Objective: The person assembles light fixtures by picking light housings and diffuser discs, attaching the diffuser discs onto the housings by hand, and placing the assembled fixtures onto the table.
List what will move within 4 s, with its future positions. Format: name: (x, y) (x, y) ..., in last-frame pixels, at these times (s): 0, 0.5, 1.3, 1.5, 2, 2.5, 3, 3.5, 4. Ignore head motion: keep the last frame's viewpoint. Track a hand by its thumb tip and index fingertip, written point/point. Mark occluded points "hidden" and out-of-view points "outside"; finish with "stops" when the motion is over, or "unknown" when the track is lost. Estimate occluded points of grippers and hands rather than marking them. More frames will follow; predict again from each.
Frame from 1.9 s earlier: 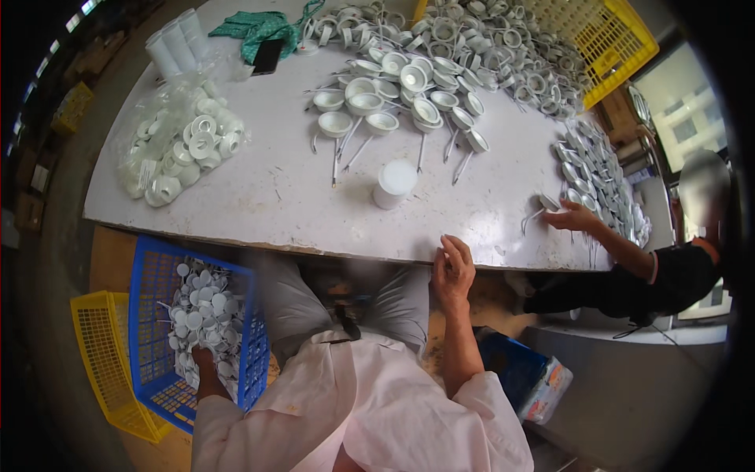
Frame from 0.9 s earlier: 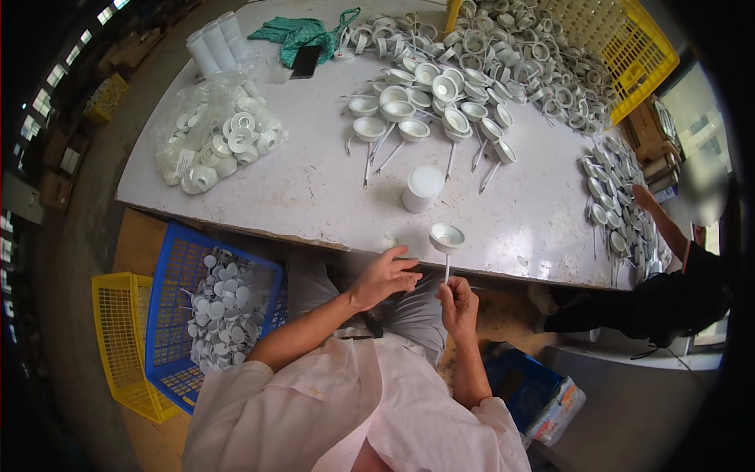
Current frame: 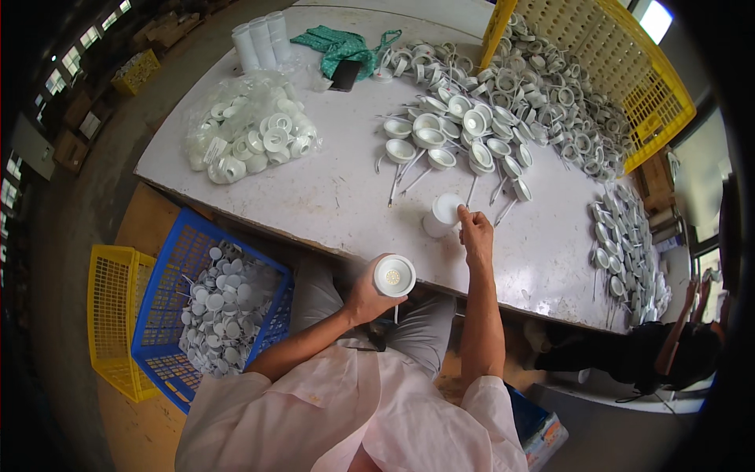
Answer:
white light housing with wire: (394, 276) (394, 273) (405, 266) (404, 268) (403, 272) (369, 267) (257, 275) (216, 306) hidden
white diffuser disc: (448, 209) (472, 223) (412, 266) (405, 268) (402, 272) (368, 268) (256, 276) (216, 306) hidden
white light housing with wire: hidden hidden hidden hidden hidden hidden hidden (611, 259) (574, 248)
left hand: (404, 298)/(392, 257) (403, 297)/(393, 258) (413, 286)/(404, 246) (406, 277)/(401, 247) (400, 278)/(402, 251) (359, 256)/(369, 252) (250, 277)/(252, 270) (220, 312)/(214, 306) (218, 309)/(213, 303)
right hand: (461, 208)/(464, 223) (480, 230)/(479, 234) (422, 269)/(425, 270) (415, 270)/(422, 272) (409, 272)/(420, 276) (402, 275)/(406, 276) (471, 268)/(469, 272) (523, 279)/(521, 282) (559, 263)/(567, 272)

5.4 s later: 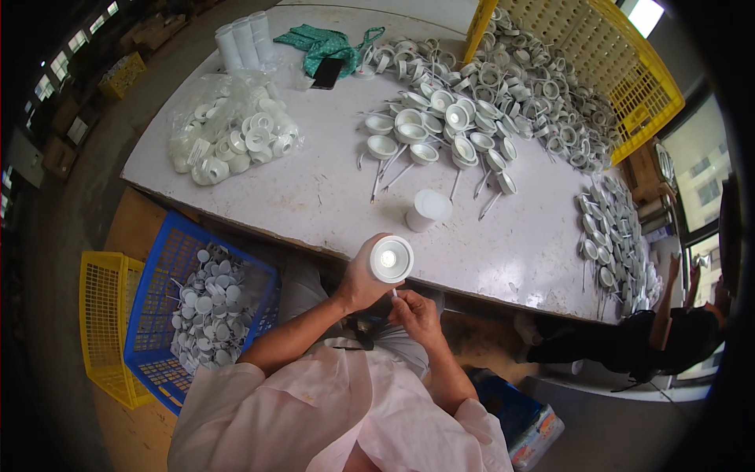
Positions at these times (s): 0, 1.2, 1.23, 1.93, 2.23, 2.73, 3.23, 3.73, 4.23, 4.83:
white light housing with wire: (390, 258) (380, 256) (380, 257) (375, 262) (375, 263) (319, 255) (200, 310) hidden hidden hidden
white diffuser disc: (433, 204) (437, 245) (431, 248) (378, 261) (378, 263) (322, 256) (200, 311) hidden hidden hidden
white light housing with wire: hidden hidden hidden hidden hidden hidden hidden (572, 264) (536, 261) (388, 260)
left hand: (400, 279)/(386, 236) (387, 283)/(380, 240) (389, 284)/(382, 241) (379, 264)/(380, 244) (374, 264)/(376, 246) (330, 264)/(325, 241) (199, 303)/(198, 307) (199, 336)/(192, 330) (308, 289)/(310, 282) (402, 280)/(393, 250)
right hand: (397, 300)/(396, 295) (443, 258)/(442, 249) (437, 263)/(438, 252) (394, 288)/(384, 268) (391, 287)/(382, 270) (396, 285)/(391, 270) (469, 273)/(472, 262) (547, 275)/(559, 280) (521, 285)/(521, 288) (397, 309)/(399, 306)

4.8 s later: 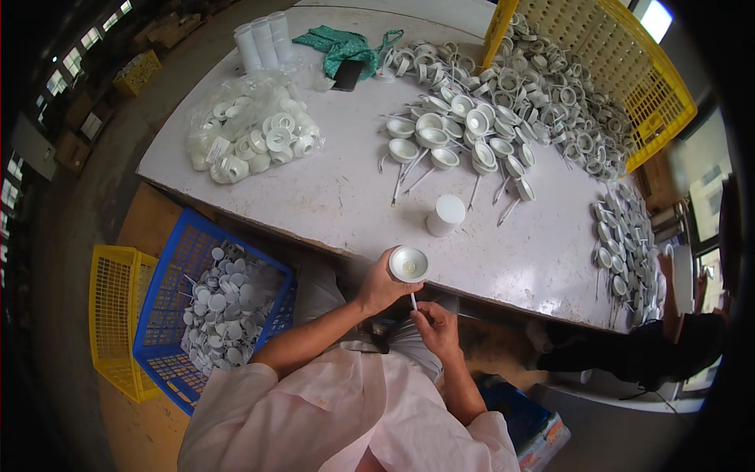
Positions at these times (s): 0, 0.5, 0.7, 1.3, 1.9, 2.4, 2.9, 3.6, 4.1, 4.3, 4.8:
white light housing with wire: (408, 264) (387, 248) (391, 249) (388, 255) (392, 256) (397, 263) (395, 265) (309, 265) (219, 304) hidden hidden
white diffuser disc: (451, 209) (451, 209) (450, 210) (462, 217) (441, 245) (396, 262) (394, 265) (309, 265) (219, 305) hidden hidden
white light housing with wire: hidden hidden hidden hidden hidden hidden hidden (597, 263) (573, 250) (566, 248) (513, 253)
left hand: (421, 285)/(412, 254) (400, 269)/(381, 227) (400, 268)/(383, 226) (398, 274)/(381, 232) (402, 279)/(387, 234) (403, 274)/(394, 243) (395, 271)/(391, 245) (295, 258)/(305, 252) (214, 307)/(214, 303) (204, 328)/(198, 322) (310, 296)/(312, 292)
right hand: (415, 314)/(416, 311) (442, 264)/(448, 260) (463, 217)/(469, 228) (476, 219)/(473, 227) (449, 247)/(451, 252) (408, 264)/(418, 265) (403, 266)/(414, 271) (451, 262)/(453, 264) (558, 279)/(565, 280) (555, 280)/(558, 283) (504, 294)/(502, 297)

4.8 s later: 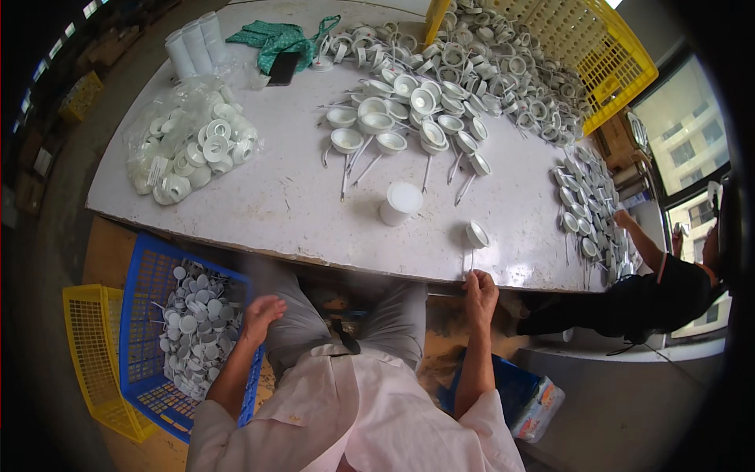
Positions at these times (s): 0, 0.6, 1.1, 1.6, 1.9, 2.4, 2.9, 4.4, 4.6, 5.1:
white light housing with wire: (477, 234) (351, 281) (347, 290) (355, 278) (362, 271) (363, 276) (360, 280) hidden hidden hidden
white diffuser disc: (405, 197) (405, 197) (406, 198) (421, 234) (390, 265) (365, 271) (361, 275) hidden hidden hidden
white light housing with wire: hidden hidden hidden hidden hidden hidden hidden (545, 248) (536, 246) (388, 270)
left hand: (275, 305)/(276, 299) (364, 296)/(341, 267) (359, 302)/(335, 267) (364, 294)/(345, 256) (368, 288)/(356, 246) (368, 280)/(357, 250) (362, 279)/(355, 254) (203, 326)/(204, 324) (241, 309)/(240, 302) (391, 296)/(381, 257)
right hand: (472, 274)/(470, 276) (372, 323)/(376, 318) (420, 197)/(422, 211) (431, 238)/(425, 241) (398, 261)/(395, 261) (373, 268)/(384, 268) (368, 270)/(382, 275) (535, 261)/(542, 266) (526, 263)/(530, 269) (400, 298)/(404, 295)

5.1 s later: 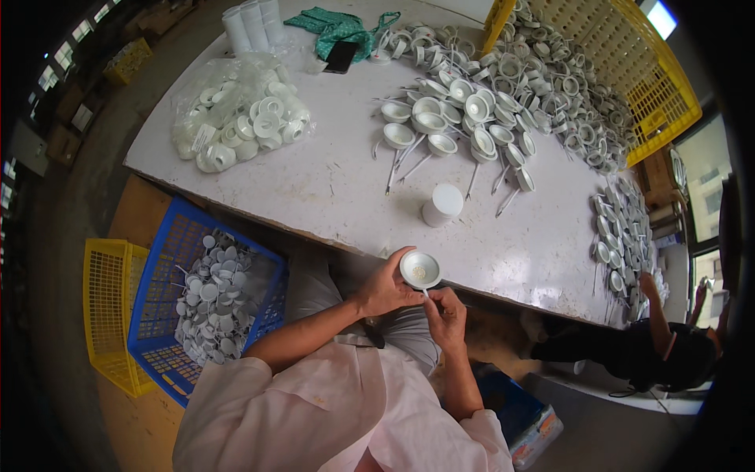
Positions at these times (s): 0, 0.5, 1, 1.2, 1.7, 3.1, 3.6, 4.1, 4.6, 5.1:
white light housing with wire: (419, 270) (385, 276) (381, 272) (385, 266) (394, 263) (313, 263) (197, 288) hidden hidden hidden
white diffuser disc: (447, 199) (444, 201) (459, 217) (460, 231) (427, 262) (313, 263) (197, 288) hidden hidden hidden
white diffuser disc: hidden hidden hidden hidden hidden (450, 270) (465, 271) (453, 271) (448, 290) (558, 283)
left hand: (418, 296)/(414, 256) (392, 299)/(381, 257) (390, 297)/(380, 257) (393, 291)/(383, 251) (402, 286)/(392, 243) (305, 256)/(309, 243) (201, 288)/(193, 284) (339, 292)/(344, 286) (417, 296)/(421, 296) (406, 299)/(411, 300)
right hand: (426, 300)/(430, 298) (456, 206)/(460, 219) (473, 222)/(468, 229) (468, 235)/(466, 236) (444, 256)/(443, 261) (434, 274)/(450, 261) (459, 285)/(465, 274) (464, 278)/(455, 276) (458, 292)/(455, 295) (560, 285)/(560, 292)

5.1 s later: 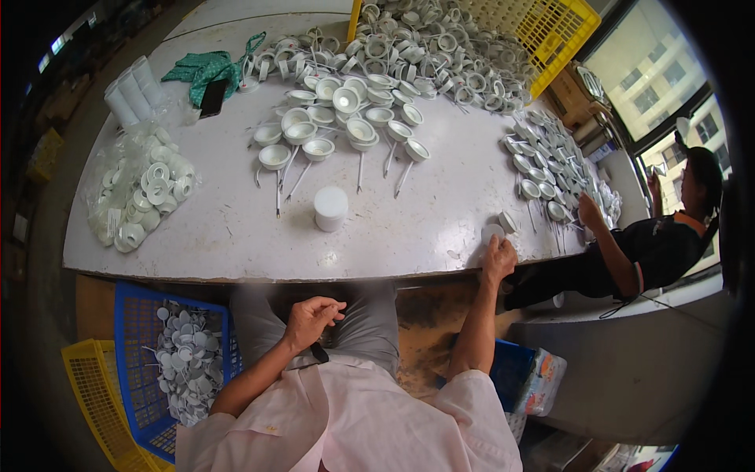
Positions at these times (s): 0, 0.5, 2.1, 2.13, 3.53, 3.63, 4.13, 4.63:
white diffuser disc: (493, 236) (448, 250) (330, 296) (330, 296) (175, 352) (166, 373) hidden hidden
white light housing with wire: (507, 222) (453, 228) (312, 303) (312, 303) (172, 351) (164, 373) hidden hidden
white diffuser disc: (330, 202) (330, 202) (330, 202) (330, 202) (330, 202) (330, 202) (327, 201) (361, 214)
left hand: (334, 307)/(340, 306) (345, 307)/(347, 296) (331, 312)/(327, 275) (330, 311)/(326, 275) (172, 353)/(168, 349) (167, 370)/(161, 369) (215, 364)/(206, 357) (230, 338)/(228, 332)
right hand: (495, 238)/(499, 244) (452, 253)/(450, 255) (336, 296)/(351, 294) (335, 295)/(350, 294) (375, 260)/(372, 259) (370, 256)/(369, 255) (346, 197)/(356, 209) (378, 213)/(378, 219)

